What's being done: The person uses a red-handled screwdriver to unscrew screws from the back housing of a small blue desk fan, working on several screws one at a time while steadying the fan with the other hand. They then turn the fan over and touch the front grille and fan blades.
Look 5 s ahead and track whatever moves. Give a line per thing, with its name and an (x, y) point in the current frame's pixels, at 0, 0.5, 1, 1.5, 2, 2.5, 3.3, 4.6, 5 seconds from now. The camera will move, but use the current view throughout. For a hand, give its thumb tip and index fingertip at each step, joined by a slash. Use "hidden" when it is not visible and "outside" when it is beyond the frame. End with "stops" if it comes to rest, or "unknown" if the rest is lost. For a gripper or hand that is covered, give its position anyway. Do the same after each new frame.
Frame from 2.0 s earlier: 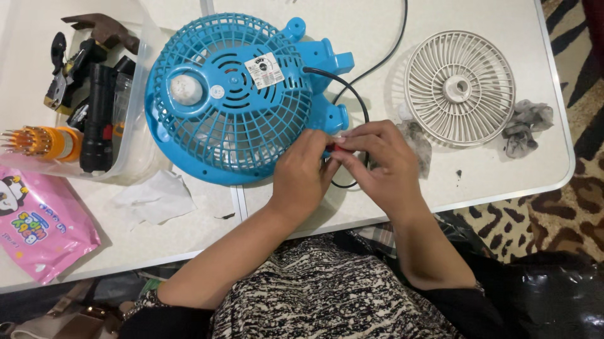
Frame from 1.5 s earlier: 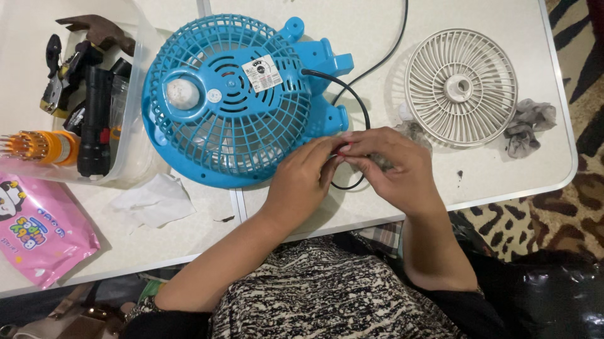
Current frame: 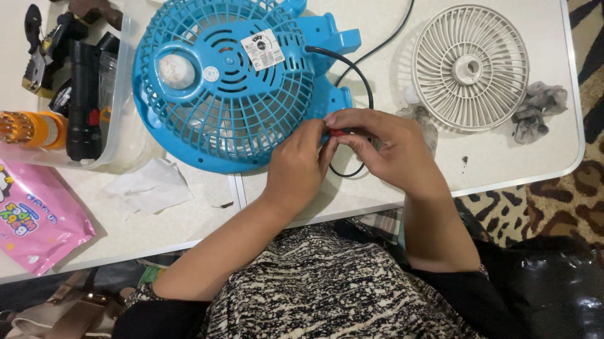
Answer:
red-handled screwdriver: (340, 133) (340, 135) (345, 129) (349, 141) (347, 134) (364, 129) (365, 135) (346, 142) (355, 136)
left hand: (336, 139)/(324, 131) (337, 144)/(328, 129) (298, 140)/(272, 95) (297, 140)/(278, 103) (299, 135)/(278, 103) (298, 140)/(279, 104) (296, 154)/(271, 124) (295, 147)/(274, 114) (294, 144)/(273, 109)
right hand: (341, 136)/(336, 120) (334, 139)/(337, 119) (346, 136)/(352, 116) (339, 147)/(357, 131) (350, 142)/(353, 124) (367, 134)/(384, 117) (368, 144)/(386, 122) (339, 154)/(356, 134) (346, 135)/(362, 124)

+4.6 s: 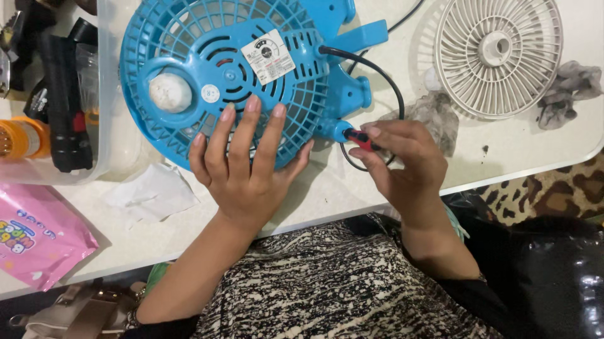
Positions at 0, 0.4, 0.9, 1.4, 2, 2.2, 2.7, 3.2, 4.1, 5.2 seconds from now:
red-handled screwdriver: (361, 139) (372, 132) (366, 131) (360, 138) (356, 139) (357, 132) (357, 132) (356, 136) (353, 129) (361, 125)
right hand: (353, 150)/(375, 132) (361, 130)/(380, 119) (383, 125)/(363, 123) (372, 136)/(358, 140) (362, 138)/(357, 146) (370, 128)/(360, 133) (371, 121)/(366, 122) (365, 113)/(353, 132) (362, 114)/(349, 117) (369, 123)/(359, 114)

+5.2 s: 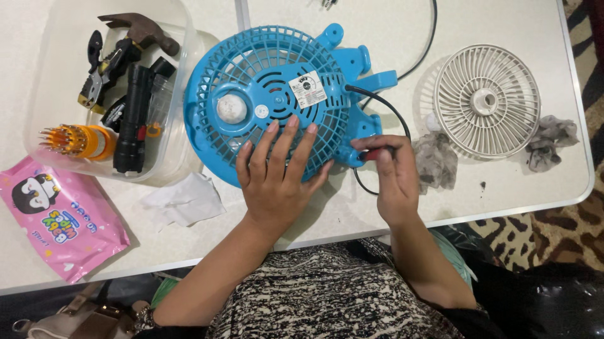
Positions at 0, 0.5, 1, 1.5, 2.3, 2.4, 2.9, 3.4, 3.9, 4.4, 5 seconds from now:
right hand: (382, 153)/(374, 146) (371, 155)/(369, 149) (371, 145)/(363, 154) (391, 150)/(377, 158) (384, 147)/(377, 161) (383, 146)/(376, 161) (384, 156)/(380, 154) (381, 148)/(374, 158) (361, 160)/(384, 145) (384, 165)/(372, 143) (375, 165)/(383, 143)

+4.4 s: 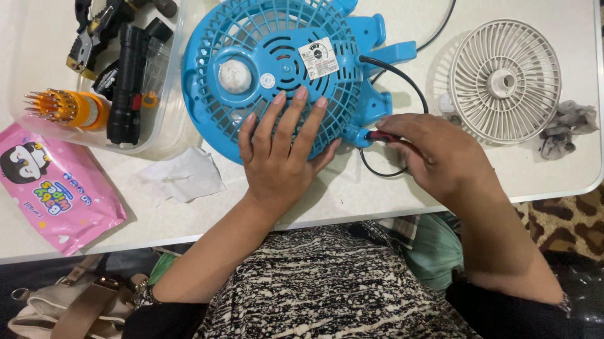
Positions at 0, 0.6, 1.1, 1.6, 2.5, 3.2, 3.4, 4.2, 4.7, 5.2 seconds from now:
blue desk fan: (274, 76) (273, 77) (275, 78) (275, 77) (274, 78) (274, 80) (272, 80) (266, 88) (270, 84) (271, 81)
red-handled screwdriver: (384, 137) (386, 137) (383, 141) (386, 139) (381, 140) (397, 129) (395, 136) (390, 145) (381, 145) (381, 146)
left hand: (336, 134)/(322, 102) (337, 135)/(322, 103) (337, 136)/(322, 103) (336, 134)/(322, 104) (335, 136)/(320, 103) (329, 140)/(318, 108) (323, 152)/(314, 117) (317, 164)/(304, 136) (318, 156)/(308, 129) (318, 156)/(309, 124)
right hand: (393, 149)/(382, 124) (382, 149)/(393, 125) (389, 153)/(394, 138) (395, 148)/(391, 129) (382, 152)/(382, 145) (406, 136)/(415, 122) (399, 142)/(416, 127) (397, 154)/(412, 145) (383, 152)/(399, 146) (376, 156)/(396, 144)

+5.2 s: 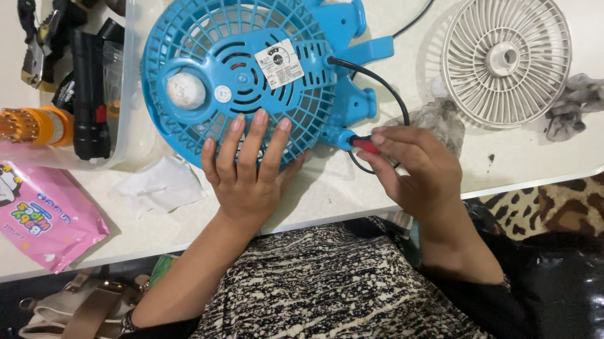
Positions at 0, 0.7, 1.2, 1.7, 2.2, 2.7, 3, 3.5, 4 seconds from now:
red-handled screwdriver: (365, 144) (370, 140) (362, 143) (365, 140) (362, 140) (360, 140) (361, 142) (370, 128) (362, 134)
left hand: (300, 155)/(285, 125) (304, 147)/(286, 120) (304, 149)/(286, 123) (307, 146)/(286, 120) (305, 145)/(285, 118) (305, 146)/(283, 117) (308, 146)/(282, 113) (307, 141)/(286, 107) (304, 137)/(287, 107)
right hand: (361, 153)/(380, 142) (373, 150)/(382, 135) (370, 157)/(363, 140) (374, 152)/(368, 144) (358, 154)/(361, 142) (363, 152)/(372, 132) (362, 155)/(373, 136) (380, 132)/(378, 115) (375, 141)/(373, 125)

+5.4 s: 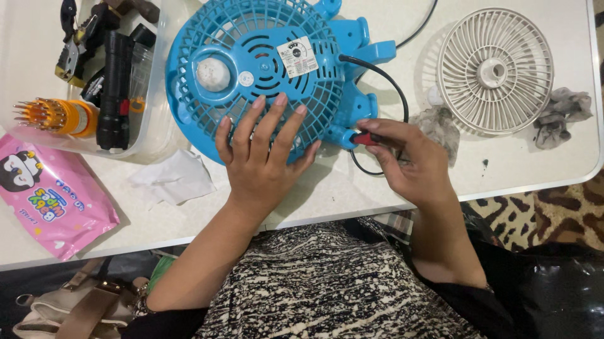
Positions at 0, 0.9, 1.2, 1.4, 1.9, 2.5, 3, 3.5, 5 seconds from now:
blue desk fan: (257, 80) (262, 70) (260, 71) (260, 73) (259, 74) (261, 73) (262, 71) (264, 70) (261, 65)
red-handled screwdriver: (366, 139) (422, 127) (377, 139) (365, 145) (348, 153) (363, 141) (361, 139) (363, 138) (358, 130)
left hand: (315, 138)/(303, 110) (277, 146)/(278, 109) (280, 150)/(279, 114) (279, 151)/(275, 120) (281, 150)/(279, 119) (287, 147)/(284, 115) (320, 150)/(316, 133) (366, 149)/(356, 124) (365, 138)/(350, 125)
right hand: (372, 147)/(374, 126) (436, 126)/(456, 115) (383, 147)/(403, 129) (366, 153)/(385, 135) (352, 165)/(357, 153) (373, 144)/(375, 133) (375, 142)/(368, 135) (368, 145)/(379, 117) (352, 142)/(371, 124)

